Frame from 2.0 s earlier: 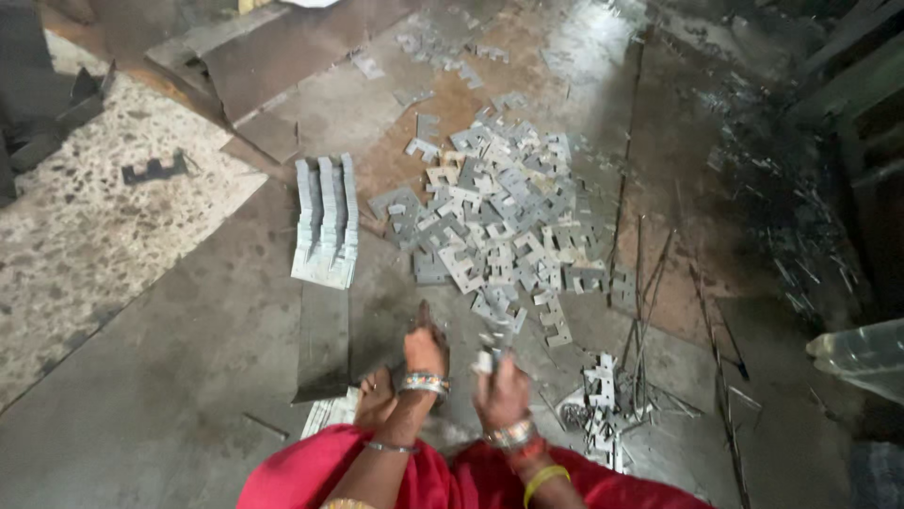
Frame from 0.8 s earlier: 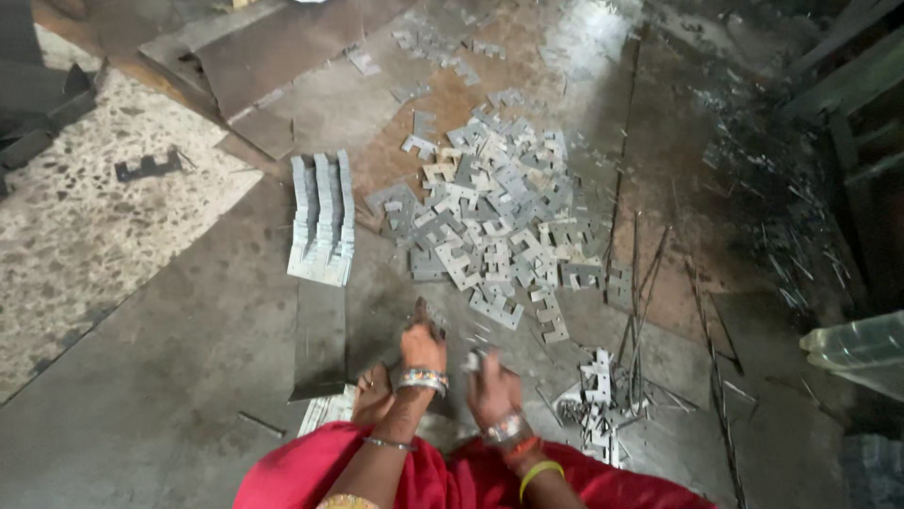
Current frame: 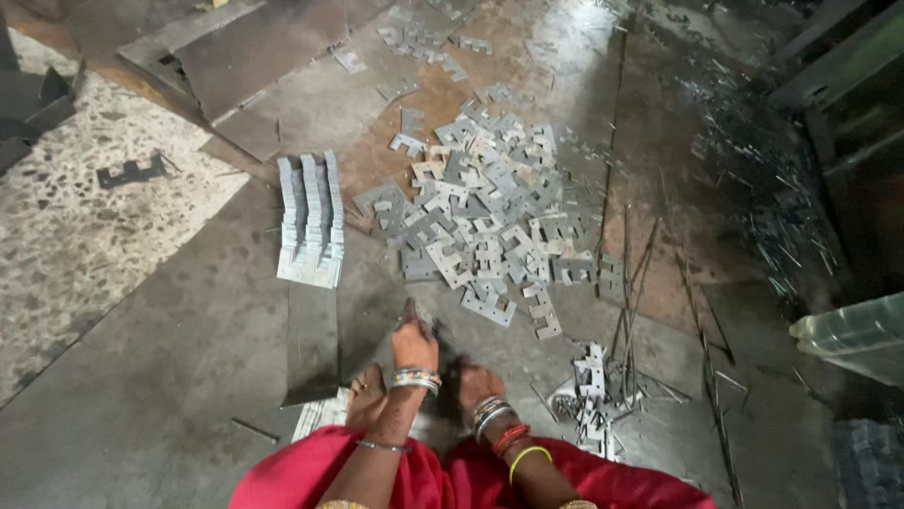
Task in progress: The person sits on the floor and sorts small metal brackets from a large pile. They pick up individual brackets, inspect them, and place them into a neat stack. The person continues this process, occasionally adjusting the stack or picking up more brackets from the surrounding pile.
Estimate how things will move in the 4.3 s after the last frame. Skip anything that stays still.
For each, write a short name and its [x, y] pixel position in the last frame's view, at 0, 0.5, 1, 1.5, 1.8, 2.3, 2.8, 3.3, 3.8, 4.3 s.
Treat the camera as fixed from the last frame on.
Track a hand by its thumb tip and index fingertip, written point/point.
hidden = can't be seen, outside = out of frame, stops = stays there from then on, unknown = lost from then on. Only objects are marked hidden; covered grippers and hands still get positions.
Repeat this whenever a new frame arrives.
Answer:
notched metal striking piece: [463, 368] [480, 353] [518, 334] [464, 352] hidden hidden hidden [493, 344] [485, 352] [495, 367]
grey E-shaped metal plate: [415, 317] [421, 328] [440, 338] [438, 333] [443, 331] [435, 330] [448, 341] [429, 313] [415, 328] [421, 328]
silver E-shaped metal plate: hidden hidden hidden hidden [503, 275] [491, 253] [471, 342] [466, 349] [440, 328] [445, 341]
left hand: [420, 326]/[410, 300] [418, 325]/[413, 304] [430, 307]/[425, 312] [447, 313]/[439, 306] [445, 312]/[444, 309] [440, 327]/[424, 312] [452, 302]/[443, 321] [448, 323]/[435, 319] [426, 324]/[413, 321] [433, 330]/[418, 330]
right hand: [460, 377]/[467, 360] [489, 372]/[490, 360] [531, 368]/[517, 362] [488, 355]/[488, 361] [491, 285]/[498, 273] [484, 261]/[493, 248] [494, 356]/[483, 338] [497, 350]/[505, 324] [475, 371]/[501, 341] [485, 389]/[505, 361]

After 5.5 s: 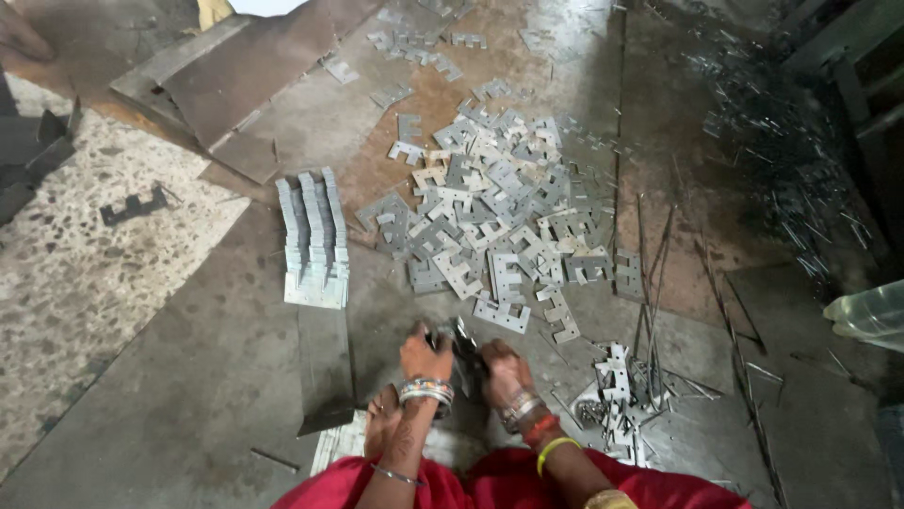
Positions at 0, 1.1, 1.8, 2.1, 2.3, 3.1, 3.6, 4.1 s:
notched metal striking piece: [468, 344] [483, 360] [489, 339] [492, 314] [473, 355] [500, 346] [476, 356] [526, 353]
right hand: [490, 372]/[480, 354] [493, 368]/[500, 358] [491, 359]/[494, 343] [500, 363]/[507, 355] [500, 382]/[495, 373] [497, 370]/[505, 351] [498, 376]/[497, 366] [537, 385]/[542, 378]

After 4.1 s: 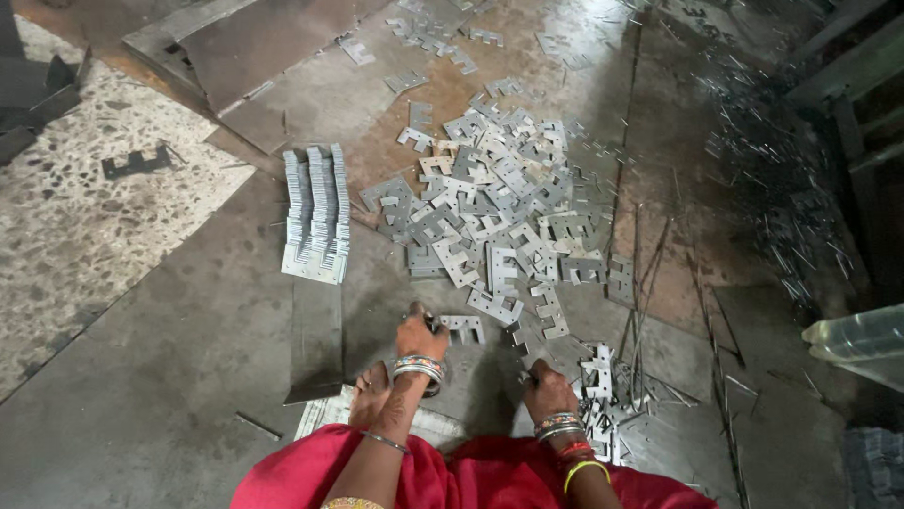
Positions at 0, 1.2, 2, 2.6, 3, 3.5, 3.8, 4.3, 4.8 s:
notched metal striking piece: [520, 346] [517, 346] [516, 347] [515, 347] [517, 346] [502, 339] [495, 314] [492, 318] [476, 340]
silver E-shaped metal plate: [460, 327] [467, 326] [502, 296] [497, 303] [480, 310] [458, 334] stops
left hand: [443, 327]/[425, 315] [442, 331]/[437, 320] [475, 316]/[462, 308] [477, 319]/[465, 311] [465, 320]/[455, 316] [459, 324]/[444, 323] [458, 325]/[445, 324] [458, 328]/[446, 325] [464, 322]/[448, 319]
right hand: [528, 379]/[533, 372] [519, 381]/[531, 372] [516, 379]/[529, 370] [517, 383]/[529, 372] [522, 380]/[529, 373] [502, 372]/[507, 353] [498, 363]/[506, 341] [490, 356]/[501, 336] [487, 351]/[494, 329]

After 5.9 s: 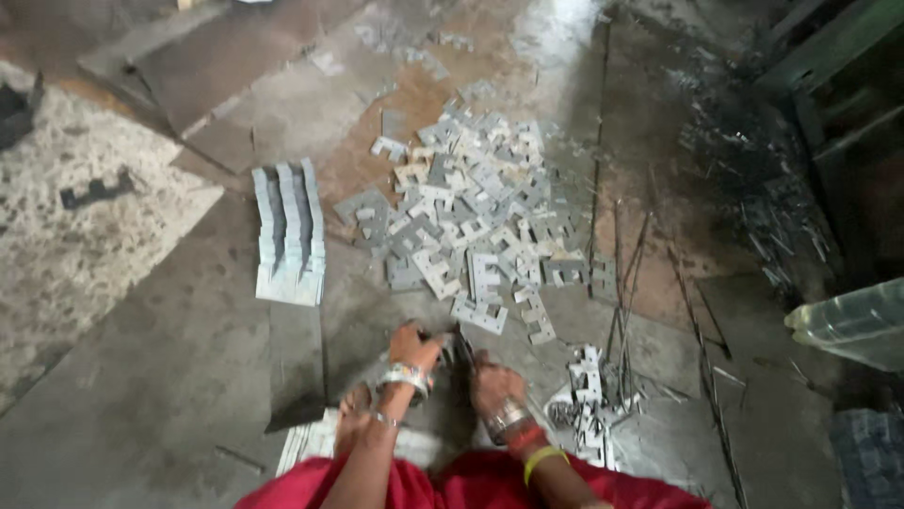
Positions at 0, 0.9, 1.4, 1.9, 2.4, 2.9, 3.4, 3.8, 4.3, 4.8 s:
notched metal striking piece: [465, 349] [546, 374] [546, 374] [540, 368] [551, 361] [517, 354] [472, 346] [464, 347] [488, 315] [462, 340]
silver E-shaped metal plate: [444, 351] [453, 355] [454, 357] [469, 345] [457, 341] [456, 348] [450, 348] [447, 349] [456, 350] [450, 344]
left hand: [443, 337]/[428, 335] [430, 353]/[412, 346] [455, 352]/[439, 346] [452, 331]/[454, 338] [442, 328]/[437, 333] [443, 333]/[439, 341] [449, 333]/[437, 330] [451, 335]/[440, 331] [448, 335]/[437, 336] [450, 333]/[443, 342]
right hand: [479, 370]/[484, 352] [562, 345]/[570, 330] [528, 316]/[534, 304] [552, 374]/[558, 349] [558, 379]/[560, 365] [534, 377]/[529, 367] [477, 370]/[482, 351] [479, 378]/[481, 347] [491, 366]/[494, 346] [478, 368]/[481, 354]

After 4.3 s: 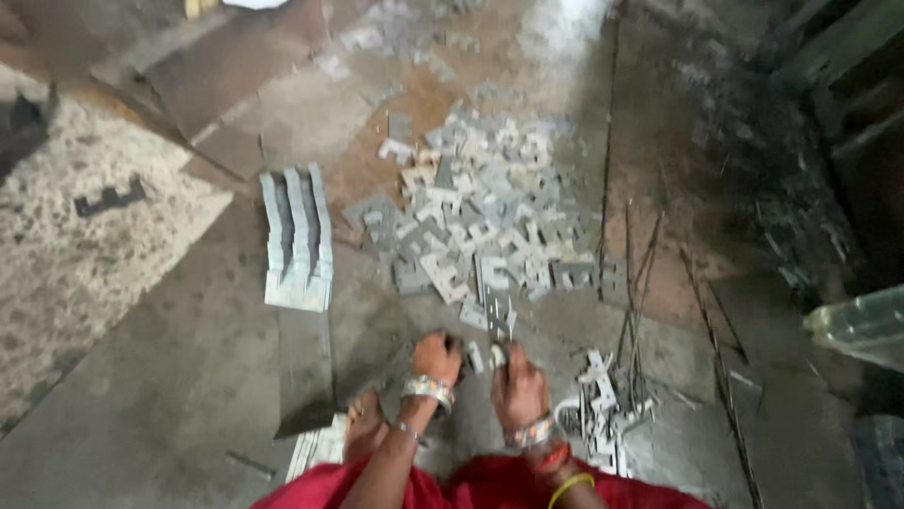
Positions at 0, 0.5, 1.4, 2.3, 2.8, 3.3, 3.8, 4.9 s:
notched metal striking piece: [499, 318] [472, 343] [502, 350] [518, 337] stops
dark grey E-shaped metal plate: [412, 277] [412, 277] [412, 277] [411, 271] [417, 288] [440, 313] [439, 345] hidden
left hand: [457, 338]/[447, 339] [460, 336]/[453, 345] [452, 337]/[447, 348] [402, 282]/[402, 255] [408, 312]/[413, 293] [408, 301]/[408, 305] [407, 316]/[406, 325] [422, 327]/[400, 309]
right hand: [501, 370]/[504, 349] [488, 372]/[491, 358] [511, 378]/[524, 378] [521, 378]/[531, 367] stops

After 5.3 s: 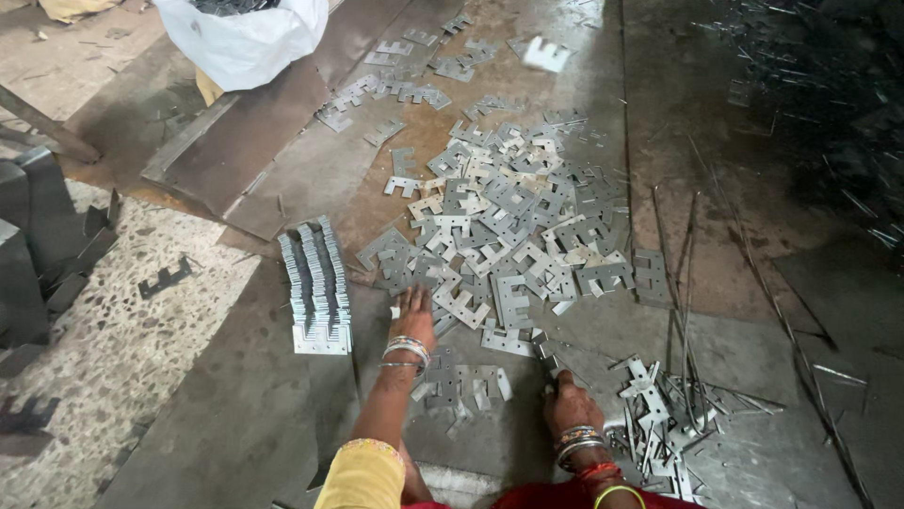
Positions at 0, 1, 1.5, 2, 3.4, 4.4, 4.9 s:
notched metal striking piece: [547, 356] [540, 359] [541, 361] [533, 394] [521, 391] [557, 347] [568, 359]
light grey E-shaped metal plate: hidden [443, 278] [489, 388] [496, 388] [500, 396] [509, 373] [511, 392]
left hand: [423, 320]/[427, 287] [423, 268]/[426, 260] [478, 391]/[474, 392] [503, 388]/[491, 392] [508, 391]/[497, 395] [512, 377]/[504, 377] [518, 383]/[510, 385]
right hand: [548, 389]/[562, 382] [551, 396]/[557, 386] [550, 399]/[553, 385] [539, 426]/[551, 400] [544, 432]/[541, 408] [579, 414]/[577, 396] [583, 413]/[585, 400]

